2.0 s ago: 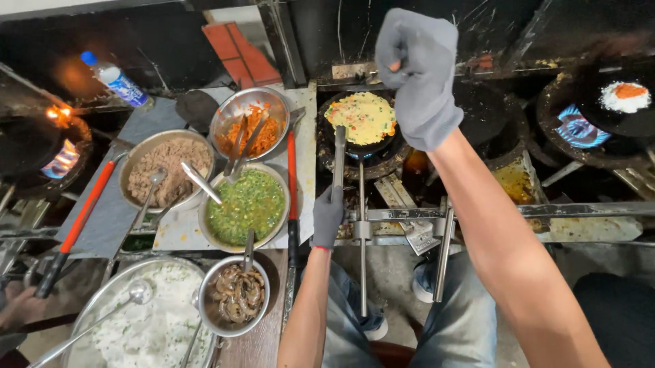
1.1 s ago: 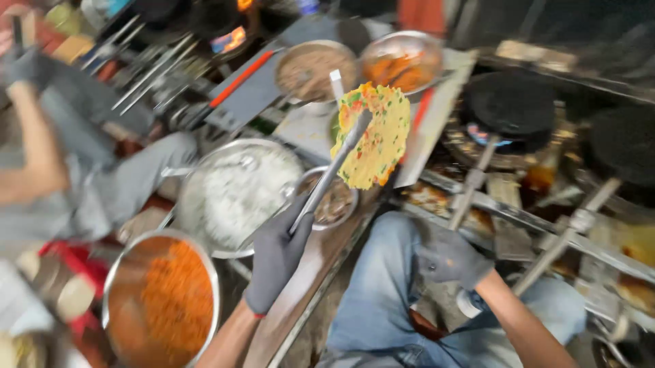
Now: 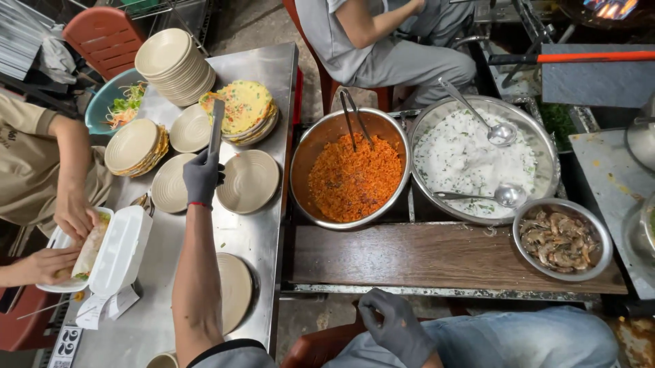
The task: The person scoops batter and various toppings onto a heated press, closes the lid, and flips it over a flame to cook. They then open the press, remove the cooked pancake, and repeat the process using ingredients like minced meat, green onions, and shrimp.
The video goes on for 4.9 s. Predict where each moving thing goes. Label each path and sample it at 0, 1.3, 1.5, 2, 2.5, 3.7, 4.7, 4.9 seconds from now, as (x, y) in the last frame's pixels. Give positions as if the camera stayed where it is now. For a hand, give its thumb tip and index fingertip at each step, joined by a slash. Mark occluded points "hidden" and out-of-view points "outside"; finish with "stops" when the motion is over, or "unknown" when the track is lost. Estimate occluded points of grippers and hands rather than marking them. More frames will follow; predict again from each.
yellow pancake: (241, 106) (269, 142) (269, 142) (269, 142) (269, 142) hidden hidden hidden
long straight metal tongs: (216, 133) (442, 260) stops
metal batter ladle: (481, 196) (481, 196) (495, 201) (516, 175) (465, 209) (474, 215) outside outside
left hand: (215, 150)/(218, 146) (455, 212)/(457, 198) (480, 200)/(480, 189) (528, 194)/(533, 180) (453, 196)/(467, 203) (455, 199)/(470, 207) outside outside
right hand: (362, 308)/(362, 305) (504, 340)/(501, 333) (552, 366)/(549, 361) outside outside outside unknown

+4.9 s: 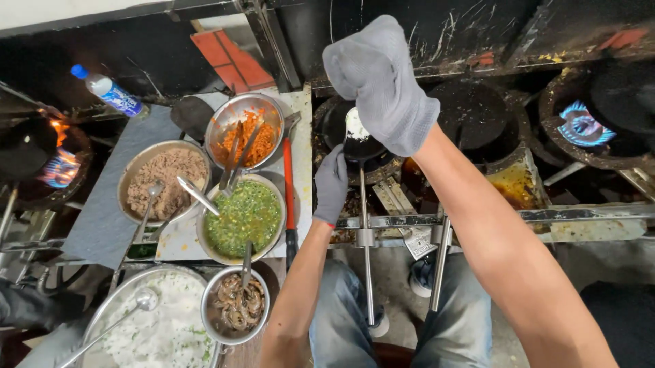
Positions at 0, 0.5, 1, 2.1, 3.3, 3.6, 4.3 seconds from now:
black long-handled pancake press: (356, 133) (361, 129) (362, 131) (357, 130) (311, 158) (299, 166) (330, 139)
metal batter ladle: (345, 140) (346, 135) (349, 131) (346, 126) outside outside outside
metal serving tongs: (238, 155) (238, 155) (238, 155) (238, 155) (238, 155) (238, 155) (214, 151)
left hand: (342, 154)/(341, 144) (342, 157)/(342, 143) (346, 159)/(349, 141) (333, 134)/(336, 129) outside (180, 309)/(159, 301) (209, 171)/(205, 177)
right hand: (357, 52)/(377, 92) (374, 54)/(387, 96) (370, 40)/(375, 87) (360, 32)/(375, 92) unknown

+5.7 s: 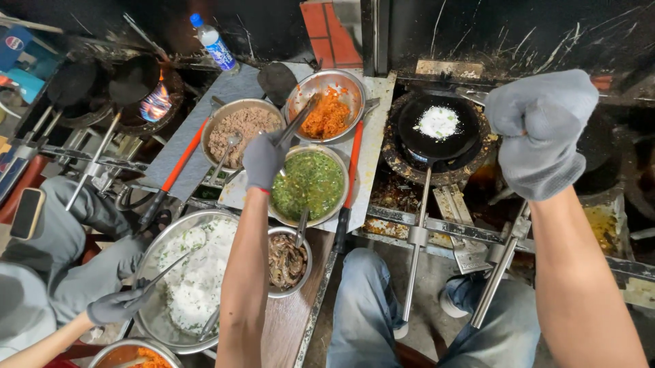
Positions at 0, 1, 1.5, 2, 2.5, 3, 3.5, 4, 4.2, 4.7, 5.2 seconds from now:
black long-handled pancake press: (438, 128) (459, 127) (481, 121) (483, 120) (479, 124) (451, 131) (441, 141) (444, 135) (447, 132) (443, 130) (437, 133)
metal serving tongs: (297, 121) (352, 123) (418, 132) (421, 130) (360, 138) (316, 126) stops
left hand: (289, 138)/(286, 132) (337, 149)/(334, 133) (406, 153)/(407, 144) (410, 156)/(407, 145) (361, 161)/(353, 150) (391, 233)/(393, 222) (416, 272)/(421, 255) (419, 329)/(420, 323) (424, 323)/(423, 309) (423, 292)/(414, 276) (412, 289)/(418, 295)
right hand: (527, 87)/(533, 132) (561, 43)/(562, 76) (559, 17)/(566, 73) (551, 15)/(555, 79) (585, 86)/(550, 111) (407, 318)/(417, 313) (408, 268)/(437, 254) (413, 251)/(414, 266) (416, 264)/(419, 265) (403, 265)/(410, 260) (396, 252)/(406, 259)

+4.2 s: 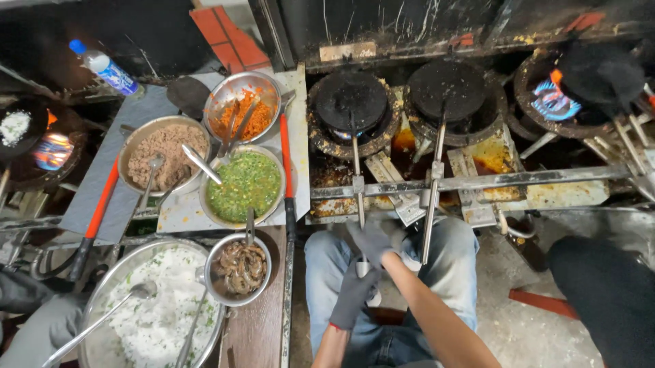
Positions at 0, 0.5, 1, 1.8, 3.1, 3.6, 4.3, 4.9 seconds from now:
black long-handled pancake press: (351, 101) (347, 100) (342, 103) (345, 109) (348, 115) stops
left hand: (376, 272)/(373, 261) (370, 247)/(360, 237) (359, 246)/(366, 250) (363, 259)/(360, 254) (374, 261)/(365, 252) stops
right hand: (359, 226)/(362, 227) (347, 229)/(353, 224) (338, 219)/(349, 224) (345, 229)/(346, 233) (351, 226)/(358, 230) stops

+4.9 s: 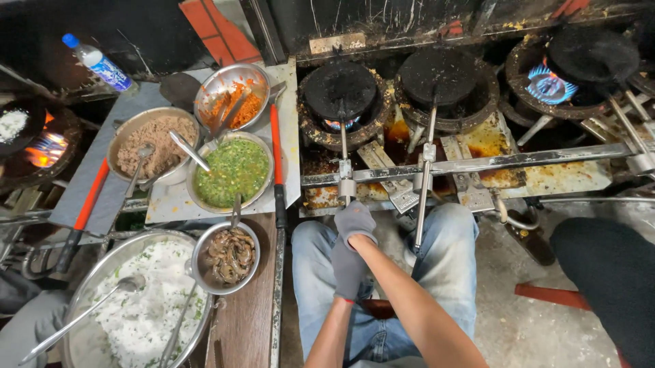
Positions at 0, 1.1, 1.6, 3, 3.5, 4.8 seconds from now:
right hand: (341, 207)/(349, 210) (339, 215)/(345, 214) (410, 260)/(394, 228) (313, 218)/(321, 225) (312, 218)/(329, 229) (313, 217)/(326, 226)

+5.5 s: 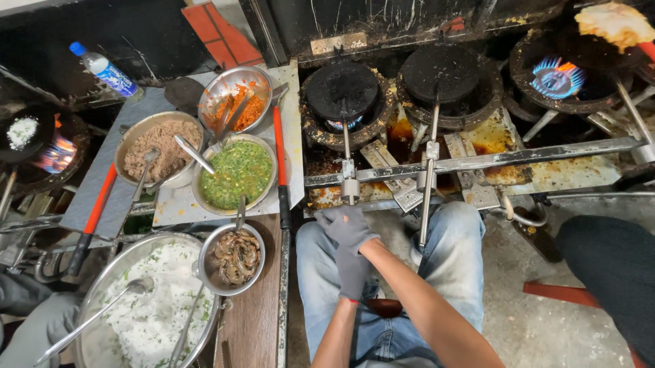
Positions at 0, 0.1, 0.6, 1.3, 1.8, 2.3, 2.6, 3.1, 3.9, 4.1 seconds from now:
left hand: (369, 245)/(367, 238) (369, 245)/(367, 238) (368, 244)/(367, 236) (365, 244)/(361, 236) (369, 242)/(364, 234) (368, 239)/(356, 224) (367, 241)/(356, 227) (367, 239)/(357, 230) (363, 238)/(359, 232) (361, 237)/(354, 224)
right hand: (317, 216)/(331, 225) (317, 216)/(331, 225) (317, 215)/(330, 224) (318, 214)/(325, 221) (320, 214)/(325, 224) (342, 208)/(363, 198) (345, 209)/(361, 205) (345, 206)/(357, 205) (340, 185)/(355, 197) (342, 181)/(348, 198)

